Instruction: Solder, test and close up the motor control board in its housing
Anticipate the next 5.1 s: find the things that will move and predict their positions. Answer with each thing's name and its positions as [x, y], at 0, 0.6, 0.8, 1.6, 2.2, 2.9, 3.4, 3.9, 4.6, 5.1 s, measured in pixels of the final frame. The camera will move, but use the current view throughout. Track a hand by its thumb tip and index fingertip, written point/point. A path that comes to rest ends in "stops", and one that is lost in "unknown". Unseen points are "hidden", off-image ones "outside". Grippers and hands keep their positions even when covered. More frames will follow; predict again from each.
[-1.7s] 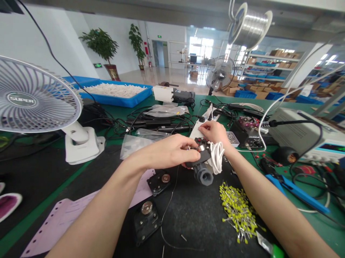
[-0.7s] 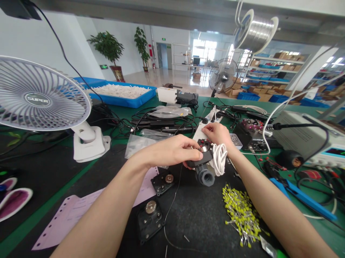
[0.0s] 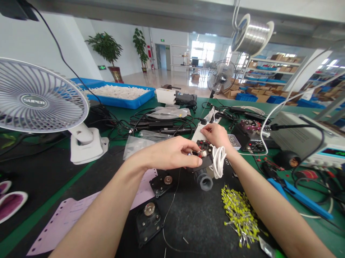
black motorized valve with white cable: [204, 165] [202, 169] [202, 169] [203, 172] [205, 174] [205, 175] [204, 175] [204, 175] [203, 172] [196, 160]
left hand: [202, 164]/[203, 162] [202, 177]/[206, 164] [201, 179]/[208, 165] [200, 187]/[207, 172] [193, 186]/[209, 171] [191, 178]/[207, 169] [190, 178]/[207, 169] [190, 178]/[206, 169] [189, 176]/[204, 168] [198, 155]/[195, 158]

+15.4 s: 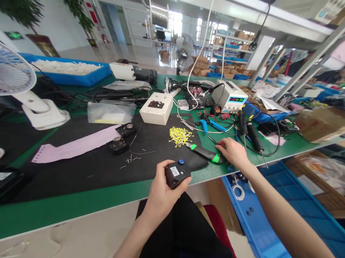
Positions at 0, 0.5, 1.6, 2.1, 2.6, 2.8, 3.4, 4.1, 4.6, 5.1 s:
black motorized valve with white cable: [177, 174] [175, 181] [183, 182] [176, 177] [176, 176] [173, 176] stops
black metal tweezers: [215, 142] [222, 164] [197, 165] [192, 169] [190, 170] [191, 172] [241, 161] [241, 173] [243, 176] [227, 139]
small blue ring cap: [181, 162] [181, 170] [189, 171] [182, 165] [187, 161] [191, 160] [230, 169] stops
left hand: [186, 177]/[173, 164] [186, 188]/[175, 169] [191, 190]/[180, 170] [186, 184]/[174, 168] [186, 185]/[171, 169] [185, 185]/[170, 169] [184, 179]/[168, 165] stops
right hand: [218, 145]/[222, 145] [227, 169]/[224, 160] [202, 167]/[208, 175] [193, 173]/[190, 172] [191, 176]/[187, 176] [192, 176]/[188, 177] [239, 161]/[237, 155] [239, 182]/[231, 168] [240, 183]/[233, 168] [224, 142]/[228, 140]

